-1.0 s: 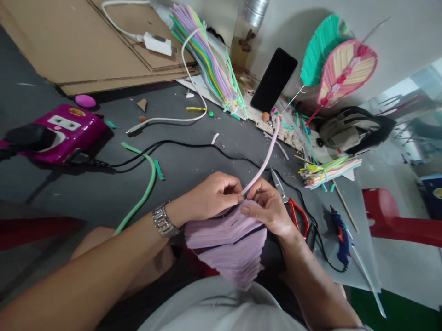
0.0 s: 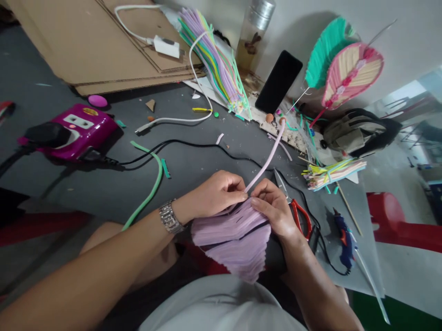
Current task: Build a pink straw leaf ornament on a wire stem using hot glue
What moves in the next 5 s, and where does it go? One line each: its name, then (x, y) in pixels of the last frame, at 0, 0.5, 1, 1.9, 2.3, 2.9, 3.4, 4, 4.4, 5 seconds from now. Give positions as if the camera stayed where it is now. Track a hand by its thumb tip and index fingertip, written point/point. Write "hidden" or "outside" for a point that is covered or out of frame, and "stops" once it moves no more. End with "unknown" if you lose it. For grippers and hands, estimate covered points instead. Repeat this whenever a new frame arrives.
pink straw leaf on wire stem: (233, 236) (234, 234) (229, 238) (271, 255) (268, 266) (271, 282) (269, 289) (267, 295) (267, 297) (265, 308)
long pink straw strip: (271, 156) (263, 157) (266, 165) (354, 239) (349, 249) (391, 291) (403, 265) (410, 302) (405, 304) (413, 303)
left hand: (248, 197)/(239, 202) (253, 194)/(241, 200) (250, 206)/(249, 199) (287, 259)/(273, 227) (286, 268)/(274, 240) (278, 245)/(272, 239) (274, 241)/(272, 240) (286, 253)/(277, 248) (289, 257)/(277, 251) (287, 263)/(274, 263)
right hand: (251, 201)/(256, 198) (254, 205)/(258, 210) (243, 216)/(250, 213) (304, 256)/(311, 247) (263, 297)/(265, 279) (306, 268)/(289, 254) (304, 271)/(289, 264) (312, 274)/(293, 272) (309, 275)/(288, 273) (305, 277)/(283, 273)

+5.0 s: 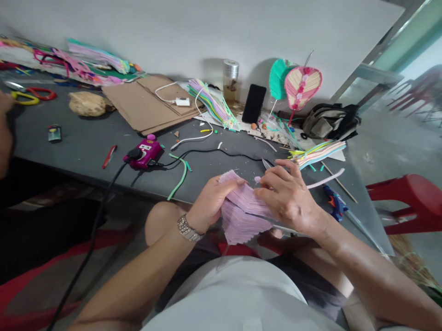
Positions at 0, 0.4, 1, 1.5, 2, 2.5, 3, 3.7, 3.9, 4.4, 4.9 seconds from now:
pink straw leaf on wire stem: (244, 209) (245, 209) (244, 209) (248, 192) (252, 198) (265, 149) (225, 184) stops
long pink straw strip: (314, 186) (313, 187) (315, 190) (285, 167) (288, 172) (419, 165) (215, 238) (214, 242) (213, 241) (205, 243) (208, 237)
left hand: (248, 180)/(246, 187) (248, 181)/(246, 186) (247, 180)/(245, 186) (242, 169)/(241, 170) (240, 175)/(229, 160) (222, 165)/(230, 164) (213, 217)/(210, 209) (219, 209)/(217, 193) (219, 209)/(217, 194) (219, 209)/(219, 195) (215, 207)/(218, 199)
right hand: (264, 192)/(256, 198) (263, 192)/(257, 199) (265, 196)/(257, 200) (291, 187)/(298, 182) (271, 184)/(264, 192) (288, 150)/(279, 152) (222, 205)/(222, 197) (220, 209)/(222, 198) (220, 209)/(222, 198) (218, 211)/(220, 199) (215, 209)/(216, 193)

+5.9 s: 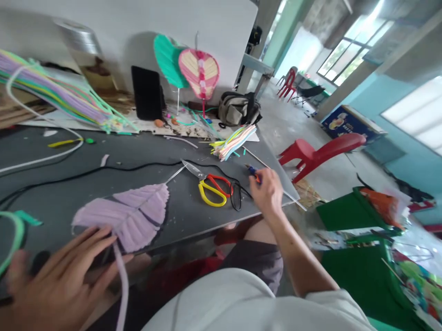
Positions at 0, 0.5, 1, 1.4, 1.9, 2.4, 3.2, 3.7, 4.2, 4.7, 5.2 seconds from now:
pink straw leaf on wire stem: (122, 217) (126, 218) (115, 220) (110, 219) (87, 229) (87, 229) (124, 214) (117, 216) (124, 213) stops
long pink straw strip: (129, 301) (138, 296) (130, 300) (130, 295) (106, 308) (106, 308) (144, 292) (132, 294) stops
blue hot glue gun: (256, 175) (270, 170) (209, 184) (180, 225) (189, 211) (204, 199) (170, 232) (174, 230) (170, 231) (166, 233) (165, 233)
right hand: (251, 177)/(253, 175) (260, 171)/(261, 177) (173, 212)/(179, 210) (163, 242)/(162, 243) (161, 232)/(166, 229) (165, 227)/(178, 221) (152, 248)/(151, 243) (151, 252)/(151, 245) (150, 247)/(149, 243) (147, 250)/(149, 242) (155, 242)/(151, 245)

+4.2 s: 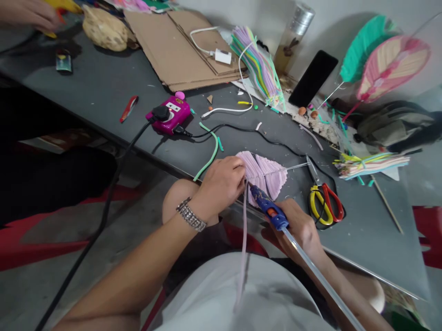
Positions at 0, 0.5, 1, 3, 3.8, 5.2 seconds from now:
long pink straw strip: (244, 239) (246, 238) (245, 239) (245, 237) (243, 236) (234, 234)
blue hot glue gun: (269, 208) (266, 207) (264, 205) (266, 207) (309, 202) (334, 200)
left hand: (242, 178)/(242, 183) (242, 178)/(242, 183) (242, 177)/(242, 183) (244, 177)/(244, 182) (240, 181)/(246, 184) (234, 187)/(243, 184)
right hand: (272, 216)/(270, 212) (269, 216)/(269, 211) (275, 214)/(271, 214) (266, 216)/(268, 215) (290, 211)/(289, 209) (313, 205)/(312, 200)

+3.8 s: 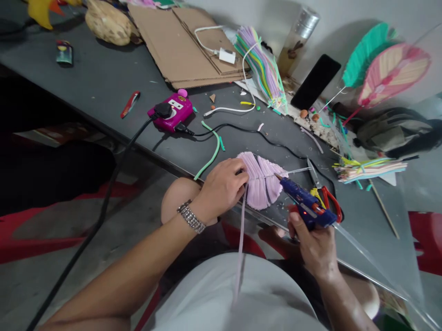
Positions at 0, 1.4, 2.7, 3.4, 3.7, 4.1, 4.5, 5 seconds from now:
long pink straw strip: (242, 237) (234, 236) (234, 235) (234, 236) (245, 253) (259, 259) (243, 250) (243, 250)
blue hot glue gun: (309, 204) (332, 203) (329, 200) (331, 209) stops
left hand: (241, 182)/(246, 185) (235, 188)/(243, 184) (238, 189)/(245, 185) (236, 188)/(243, 183) (240, 187)/(244, 182) (244, 189)/(243, 183) (247, 190)/(247, 189) (246, 195)/(248, 194)
right hand: (290, 213)/(289, 211) (313, 208)/(311, 203) (331, 204)/(330, 194) (261, 228)/(255, 222) (247, 222)/(242, 218) (249, 224)/(243, 221) (251, 220)/(242, 216) (250, 220)/(243, 218)

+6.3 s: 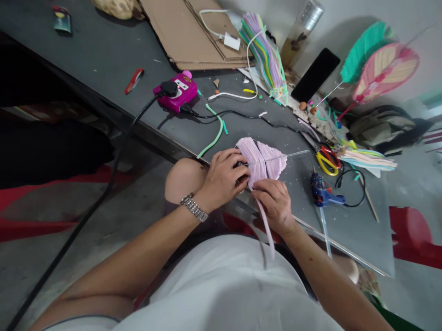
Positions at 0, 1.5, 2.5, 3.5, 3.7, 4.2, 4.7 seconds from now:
long pink straw strip: (266, 221) (280, 175) (271, 177) (260, 219) (259, 217) (260, 214) (270, 216)
blue hot glue gun: (323, 193) (323, 193) (323, 193) (300, 193) (292, 186) (300, 183) (299, 184)
left hand: (247, 176)/(249, 176) (248, 176)/(249, 177) (254, 186)/(255, 183) (251, 193)/(261, 191) (251, 192)/(261, 191) (251, 191)/(260, 188) (251, 191)/(259, 188)
right hand: (255, 197)/(249, 196) (258, 179)/(256, 183) (327, 210)/(332, 205) (299, 202)/(298, 195) (291, 193)/(285, 192) (295, 191)/(292, 194) (292, 192)/(287, 191)

